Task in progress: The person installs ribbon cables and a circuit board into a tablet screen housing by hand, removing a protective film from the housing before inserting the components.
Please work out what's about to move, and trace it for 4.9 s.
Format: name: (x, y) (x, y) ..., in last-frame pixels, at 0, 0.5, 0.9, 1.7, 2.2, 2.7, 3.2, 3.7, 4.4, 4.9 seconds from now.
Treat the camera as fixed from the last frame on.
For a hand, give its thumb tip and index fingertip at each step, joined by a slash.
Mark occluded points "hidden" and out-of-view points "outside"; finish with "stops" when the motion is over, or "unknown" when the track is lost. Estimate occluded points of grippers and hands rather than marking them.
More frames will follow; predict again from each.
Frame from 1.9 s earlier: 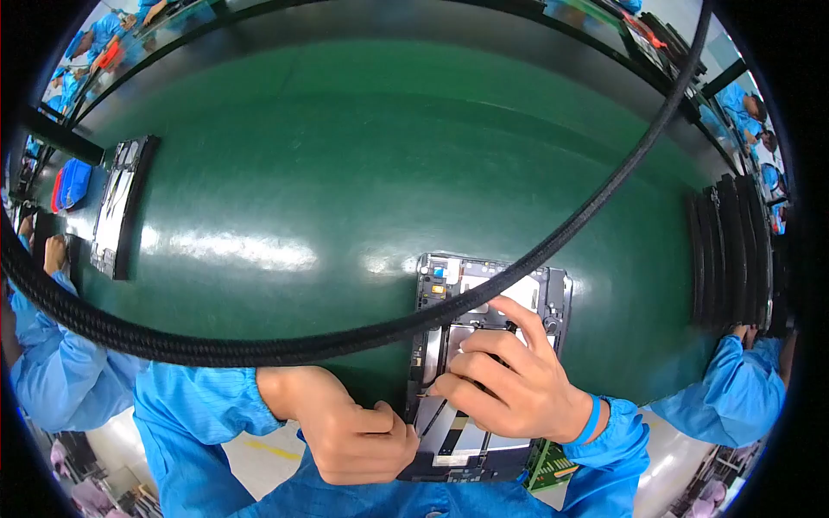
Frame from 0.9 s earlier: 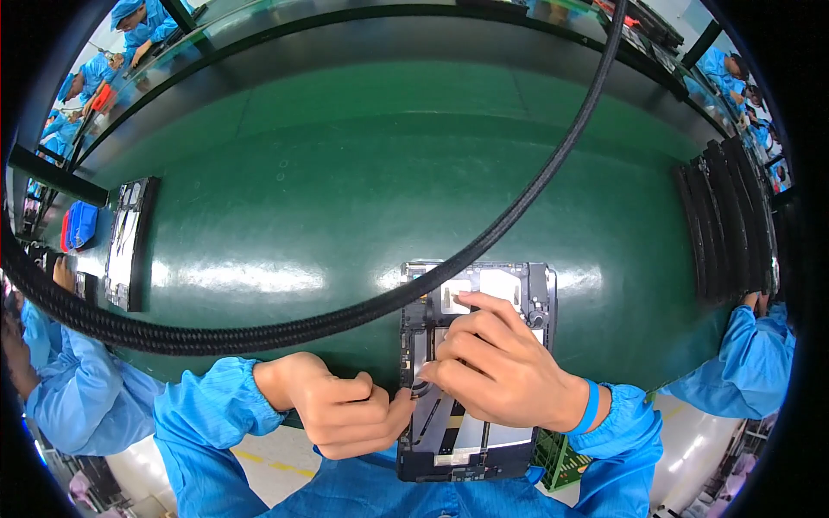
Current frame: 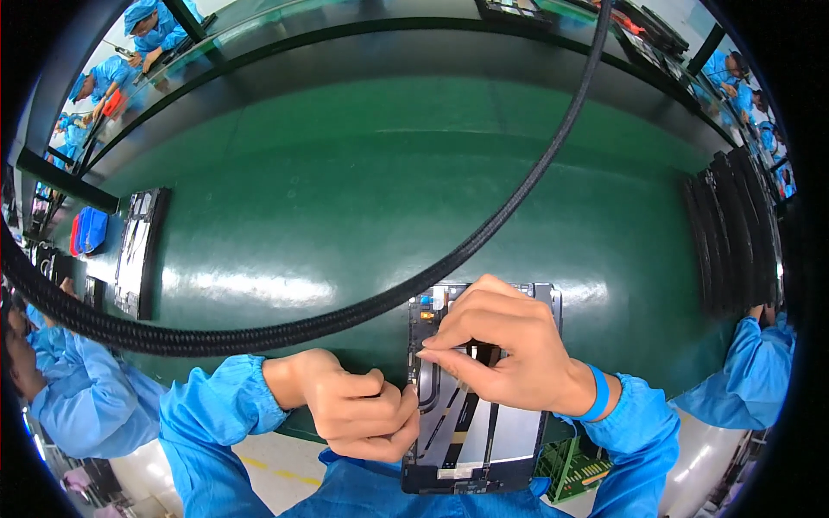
tablet screen housing on black foam pad: (479, 391) (487, 395) (486, 396) (463, 368) (411, 123) (357, 74) (347, 75) (325, 78) stops
tablet screen housing on black foam pad: (764, 223) (764, 223) (764, 223) (764, 223) (764, 223) (750, 212) (764, 195) (543, 260) (468, 347) (475, 348)
left hand: (399, 415)/(406, 409) (400, 370)/(418, 367) (401, 378)/(417, 354) (419, 452)/(451, 459) (423, 212)/(457, 200) (371, 149)/(387, 125) (374, 149)/(387, 129) (444, 281)/(477, 248) (396, 302)/(418, 235) (402, 332)/(447, 250)
right hand: (431, 356)/(436, 349) (445, 332)/(439, 312) (446, 328)/(436, 311) (480, 265)/(491, 195) (690, 232)/(737, 187) (741, 264)/(769, 232) unknown

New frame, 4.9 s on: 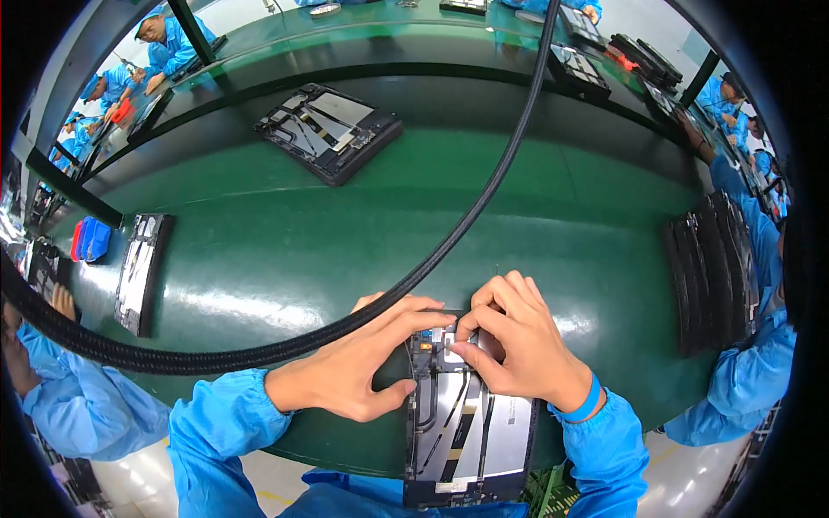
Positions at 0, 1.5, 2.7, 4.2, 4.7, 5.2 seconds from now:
tablet screen housing on black foam pad: (470, 412) (526, 390) (557, 366) (618, 354) (629, 351) (631, 341)
left hand: (401, 392)/(446, 318) (454, 373)/(493, 311) (489, 385)/(500, 372) (617, 396)/(637, 370) (613, 374)/(620, 351) (618, 375)/(620, 346)
right hand: (460, 351)/(467, 335) (519, 361)/(534, 357) (551, 375)/(564, 366) (618, 334)/(624, 327) (629, 329)/(637, 325) (629, 324)/(637, 320)

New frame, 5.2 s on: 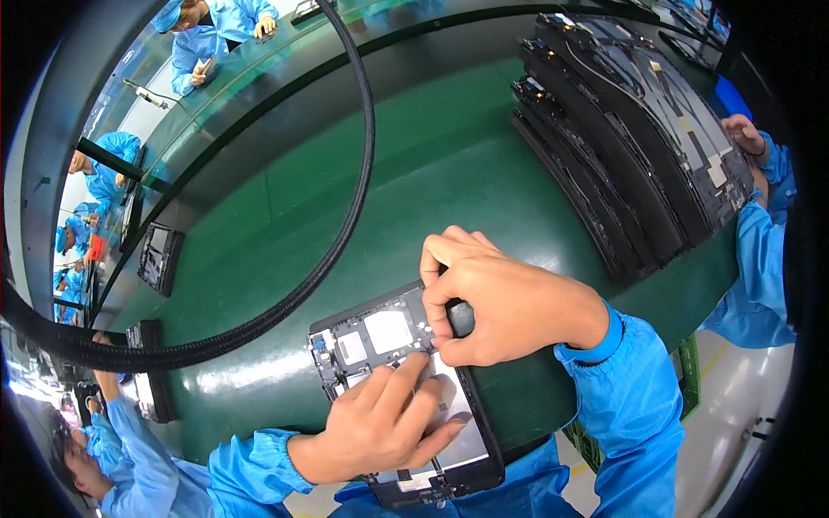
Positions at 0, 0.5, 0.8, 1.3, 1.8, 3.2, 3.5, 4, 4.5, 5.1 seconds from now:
tablet screen housing on black foam pad: (407, 394) (385, 392) (380, 397) (384, 402) stops
left hand: (447, 418)/(429, 385) (411, 404)/(410, 382) (409, 412)/(407, 387) (398, 397)/(406, 381) (393, 399)/(402, 382) (403, 409)/(406, 391) (399, 404)/(409, 383) (393, 397)/(398, 377) (401, 400)/(402, 381) (406, 401)/(406, 381)
right hand: (451, 348)/(463, 341) (391, 334)/(396, 321) (380, 340)/(385, 328) (378, 334)/(386, 321) (380, 337)/(386, 326) (413, 352)/(385, 325) (420, 351)/(395, 337) (391, 350)/(391, 340) (433, 355)/(369, 313) (437, 359)/(371, 317)

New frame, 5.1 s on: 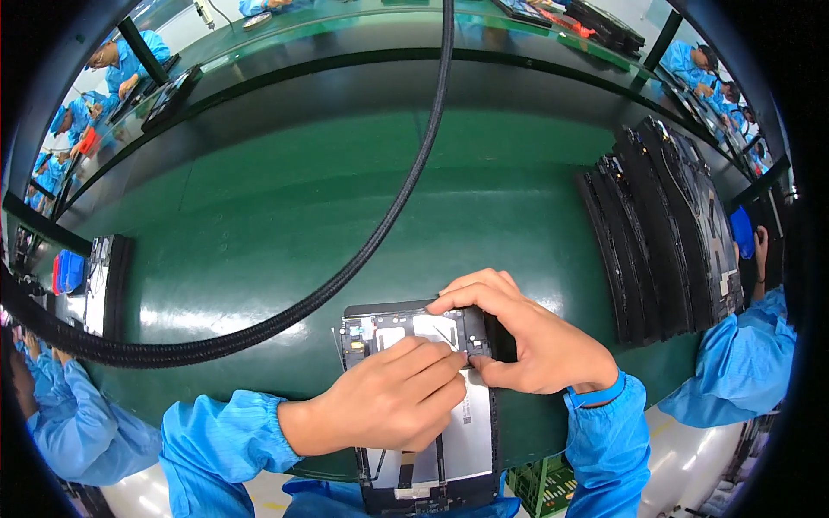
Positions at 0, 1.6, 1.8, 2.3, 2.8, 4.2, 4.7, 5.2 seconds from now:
tablet screen housing on black foam pad: (421, 405) (421, 403) (426, 403) (414, 407) (440, 399) (423, 395) stops
left hand: (436, 402)/(448, 381) (424, 402)/(437, 391) (411, 424)/(424, 408) (352, 426)/(362, 417) (365, 517)/outside (332, 466)/(342, 457) (338, 470)/(342, 457) (338, 485)/(337, 458)
right hand: (483, 364)/(437, 310) (479, 353)/(446, 292) (485, 331)/(460, 267) (457, 362)/(439, 354) (394, 445)/(376, 431) (386, 430)/(373, 421) (392, 438)/(381, 428) (372, 419)/(361, 415)

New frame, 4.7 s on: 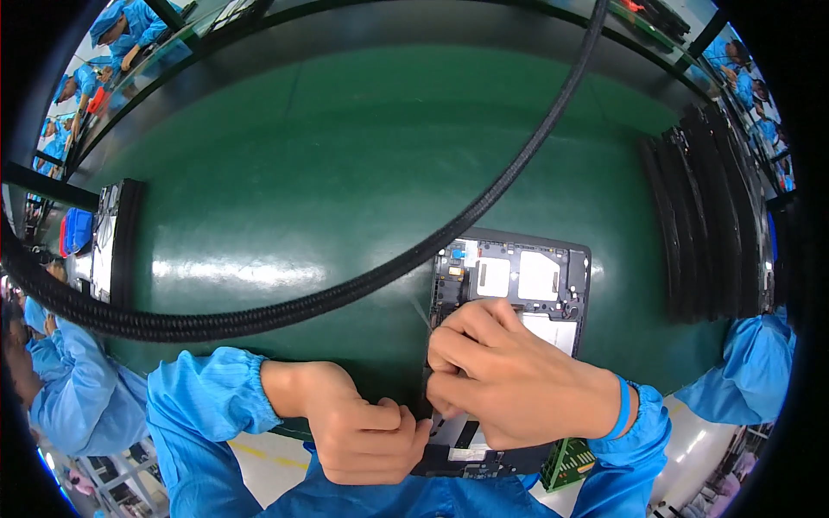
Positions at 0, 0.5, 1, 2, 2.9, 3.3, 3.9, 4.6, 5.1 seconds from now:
tablet screen housing on black foam pad: (505, 352) (515, 357) (537, 351) (523, 351) (528, 355) (546, 361) (560, 359) (576, 341) (563, 367)
left hand: (404, 444)/(409, 430) (404, 461)/(402, 431) (414, 465)/(410, 420) (404, 471)/(407, 419) (410, 422)/(408, 371) (407, 397)/(396, 375) (418, 387)/(413, 339) (424, 347)/(383, 303) (428, 337)/(380, 305)
right hand: (466, 406)/(461, 395) (449, 384)/(442, 381) (468, 372)/(453, 366) (453, 366)/(449, 369) (447, 351)/(446, 346) (457, 317)/(456, 309) (454, 290)/(453, 276) (476, 263)/(477, 231) (480, 257)/(487, 234)

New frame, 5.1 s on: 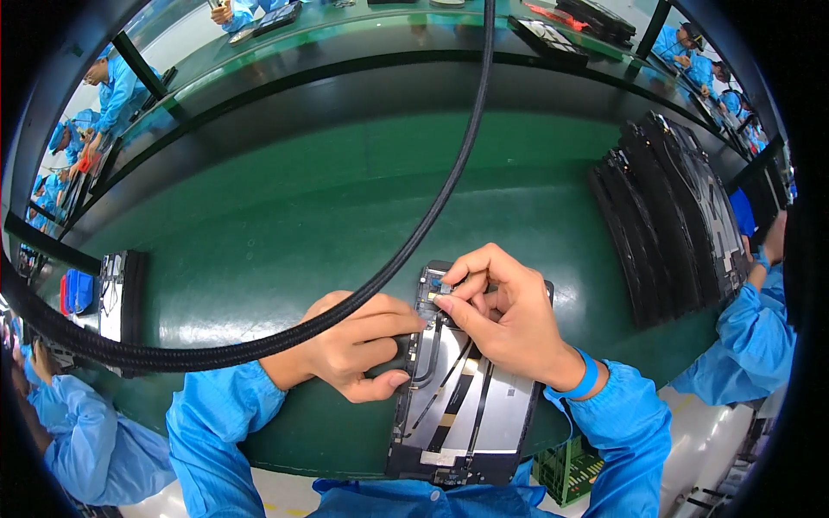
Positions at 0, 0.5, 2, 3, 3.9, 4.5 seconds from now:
tablet screen housing on black foam pad: (469, 373) (484, 383) (374, 163) (254, 129) stops
tablet screen housing on black foam pad: (700, 201) (700, 201) (703, 204) (508, 263) (486, 364) (503, 384)
left hand: (405, 375)/(363, 353) (400, 358)/(376, 348) (386, 229)/(392, 184) (349, 254)/(356, 226) (407, 310)/(421, 269) (437, 379)/(461, 275)
right hand: (442, 303)/(445, 283) (444, 297)/(449, 276) (712, 229)/(733, 202) (505, 372)/(598, 233) (477, 311)/(479, 292) (487, 311)/(478, 298)

